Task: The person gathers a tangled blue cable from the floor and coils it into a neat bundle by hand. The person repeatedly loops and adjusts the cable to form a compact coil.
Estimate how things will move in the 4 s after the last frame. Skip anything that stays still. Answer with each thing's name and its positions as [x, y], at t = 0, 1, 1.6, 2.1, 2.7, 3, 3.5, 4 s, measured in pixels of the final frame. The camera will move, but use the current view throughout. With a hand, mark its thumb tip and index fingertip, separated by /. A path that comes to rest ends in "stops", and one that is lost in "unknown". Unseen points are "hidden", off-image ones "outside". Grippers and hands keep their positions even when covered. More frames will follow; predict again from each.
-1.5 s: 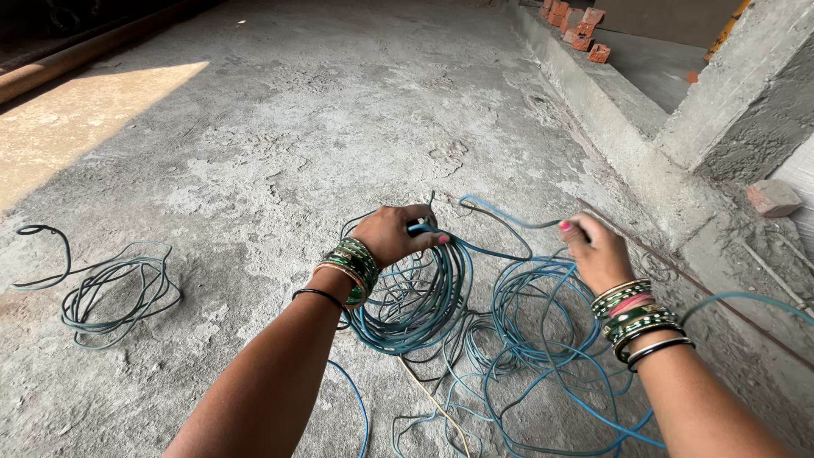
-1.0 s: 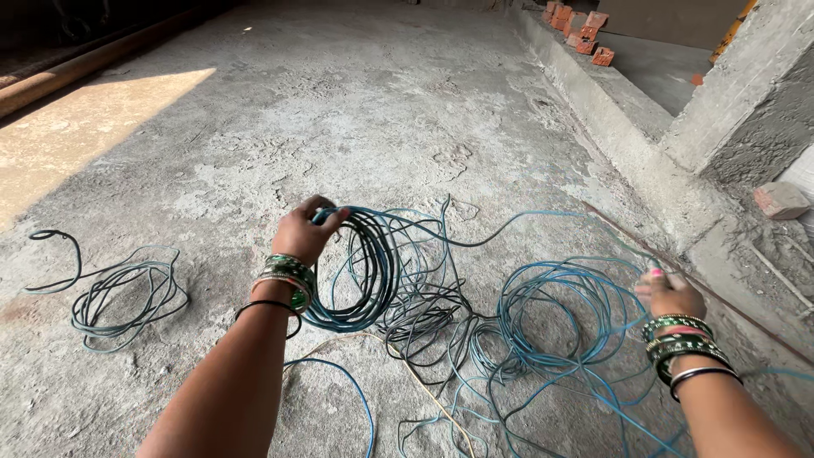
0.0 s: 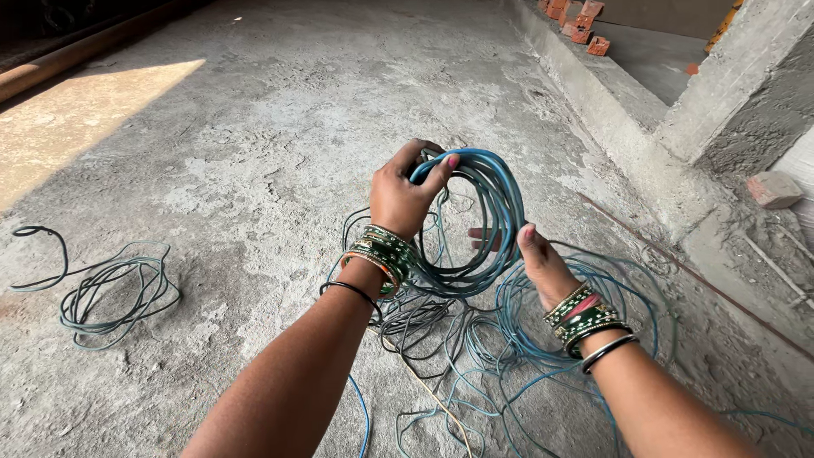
blue cable: [464, 223] [474, 303] [466, 256] [490, 185] [529, 181] [496, 186] [475, 246] [489, 195]
left hand: [458, 157]/[442, 156] [507, 309]/[475, 281] [495, 262]/[457, 240] [486, 172]/[453, 173] [485, 157]/[481, 183] [463, 160]/[457, 178] [492, 246]/[466, 223] [488, 195]/[451, 188]
right hand: [518, 232]/[499, 236] [493, 292]/[487, 270] [599, 245]/[603, 248] [610, 205]/[588, 215] [539, 222]/[529, 210] [606, 193]/[562, 187] [531, 215]/[540, 207] [578, 220]/[554, 203]

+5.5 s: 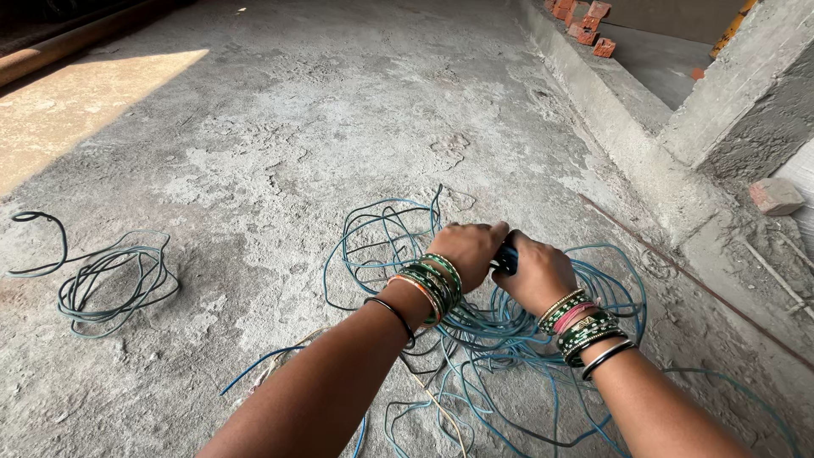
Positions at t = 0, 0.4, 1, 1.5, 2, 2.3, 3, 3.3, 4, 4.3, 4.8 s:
blue cable: [493, 299] [444, 276] [475, 240] [495, 210] [515, 222] [509, 271] [479, 207] [470, 201] [487, 258] [474, 318] [402, 299]
left hand: [490, 263]/[497, 238] [446, 235]/[450, 216] [460, 214]/[444, 198] [459, 178]/[441, 171] [478, 227]/[442, 177] [513, 280]/[527, 207] [498, 201]/[476, 175] [456, 167]/[449, 165] [473, 223]/[437, 175] [497, 310]/[489, 268] [431, 258]/[404, 248]
right hand: [496, 273]/[510, 249] [511, 267]/[518, 220] [571, 228]/[550, 245] [559, 220]/[535, 185] [542, 220]/[547, 223] [513, 259]/[524, 238] [493, 286]/[519, 226] [492, 272]/[529, 212] [521, 245]/[526, 254] [497, 289]/[495, 282] [529, 310]/[523, 273]

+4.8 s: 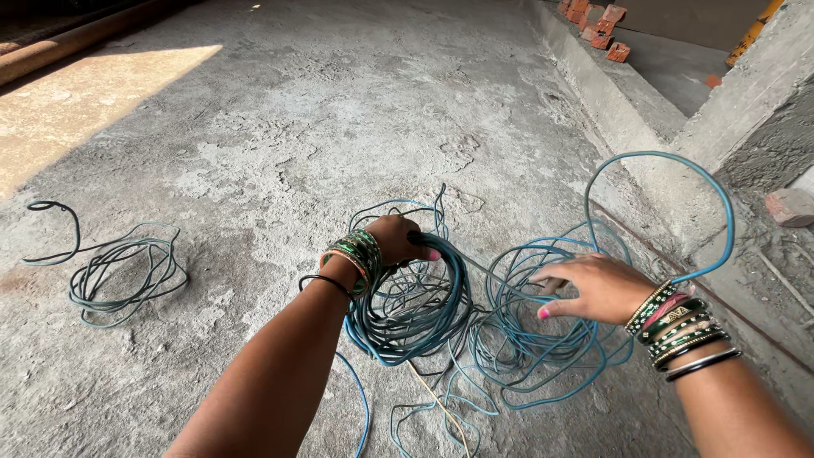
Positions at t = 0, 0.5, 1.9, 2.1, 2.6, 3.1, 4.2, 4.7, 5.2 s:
blue cable: [410, 299] [454, 258] [477, 310] [457, 301] [429, 299] [465, 252] [506, 238] [505, 296] [495, 315]
left hand: [440, 259]/[413, 248] [453, 212]/[436, 212] [489, 271]/[482, 247] [466, 267]/[460, 236] [438, 268]/[436, 230] [461, 219]/[445, 189] [488, 205]/[456, 191] [520, 280]/[543, 200] [522, 310]/[532, 228]
right hand: [538, 314]/[532, 277] [543, 259]/[529, 262] [502, 296]/[515, 264] [527, 277]/[537, 250] [554, 261]/[554, 237] [535, 262]/[528, 268] [544, 230]/[541, 227] [517, 264]/[518, 262] [515, 285]/[514, 254]

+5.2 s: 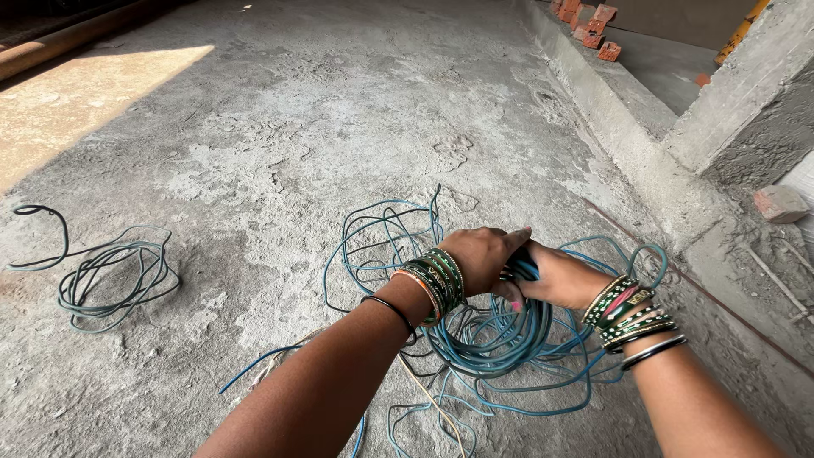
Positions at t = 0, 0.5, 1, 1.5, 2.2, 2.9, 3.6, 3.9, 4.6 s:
blue cable: [490, 314] [458, 293] [456, 226] [503, 216] [506, 272] [468, 229] [503, 216] [501, 226] [518, 323]
left hand: [517, 309]/[525, 227] [492, 274]/[501, 226] [467, 195]/[448, 155] [494, 179]/[466, 147] [516, 276]/[528, 201] [486, 201]/[449, 185] [485, 173]/[461, 189] [479, 184]/[456, 199] [518, 314]/[524, 249]
right hand: [509, 285]/[508, 254] [545, 298]/[550, 260] [563, 231]/[559, 235] [540, 255]/[535, 231] [516, 258]/[534, 232] [480, 271]/[491, 255] [525, 230]/[512, 231] [526, 226]/[523, 238] [518, 302]/[522, 265]

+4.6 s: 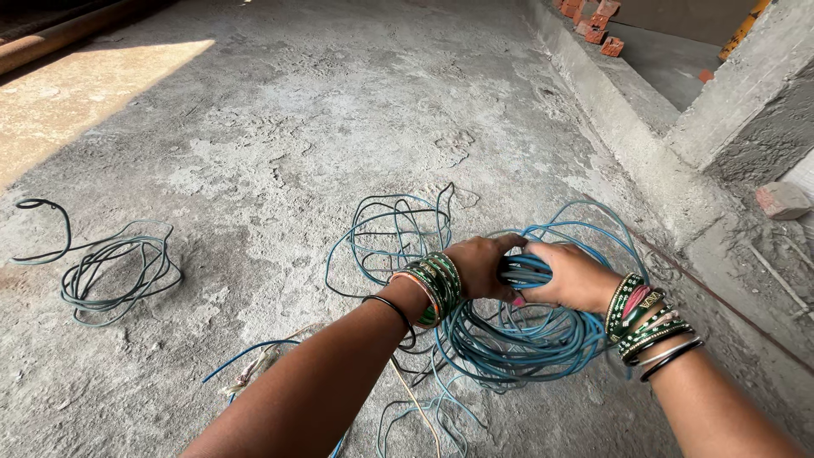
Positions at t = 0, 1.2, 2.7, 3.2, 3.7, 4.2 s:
blue cable: [519, 318] [453, 228] [527, 218] [490, 309] [433, 291] [415, 226]
left hand: [519, 309]/[525, 245] [458, 204]/[444, 165] [501, 206]/[462, 186] [522, 304]/[512, 249] [467, 282]/[442, 249] [423, 200]/[389, 185]
right hand: [519, 297]/[523, 260] [583, 228]/[595, 212] [551, 232]/[547, 232] [511, 303]/[516, 272] [618, 185]/[675, 142] [676, 265]/[675, 252]

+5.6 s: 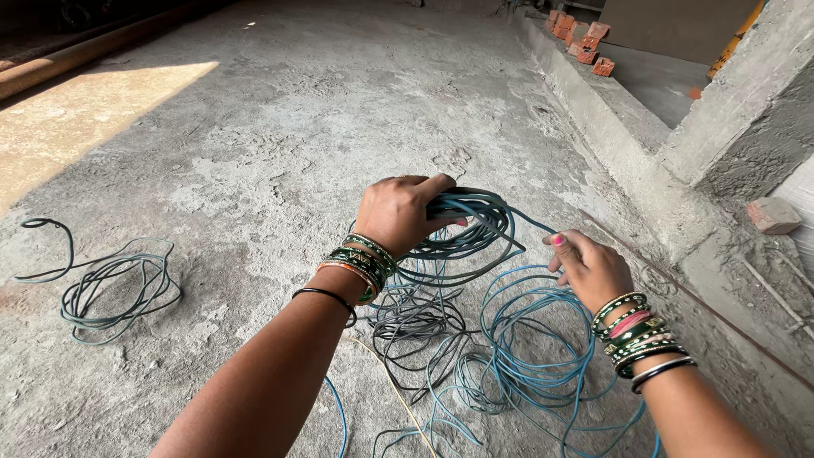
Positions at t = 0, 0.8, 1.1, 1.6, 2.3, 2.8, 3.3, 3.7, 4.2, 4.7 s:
blue cable: [455, 233] [512, 244] [516, 251] [492, 299] [469, 255] [500, 241] [495, 229] [509, 245] [495, 254] [470, 311]
left hand: [471, 222]/[453, 191] [513, 234]/[487, 198] [518, 235]/[491, 205] [517, 292]/[508, 224] [491, 232]/[477, 193] [491, 192]/[472, 182] [475, 174]/[457, 172] [500, 194]/[481, 186] [473, 215]/[442, 195] [495, 298]/[481, 261]
right hand: [557, 240]/[552, 246] [539, 257]/[546, 235] [547, 262]/[546, 250] [505, 276]/[523, 248] [537, 262]/[547, 223] [583, 227]/[564, 247] [508, 250]/[548, 229] [532, 263]/[527, 258] [528, 259]/[530, 260] [491, 301]/[503, 251]

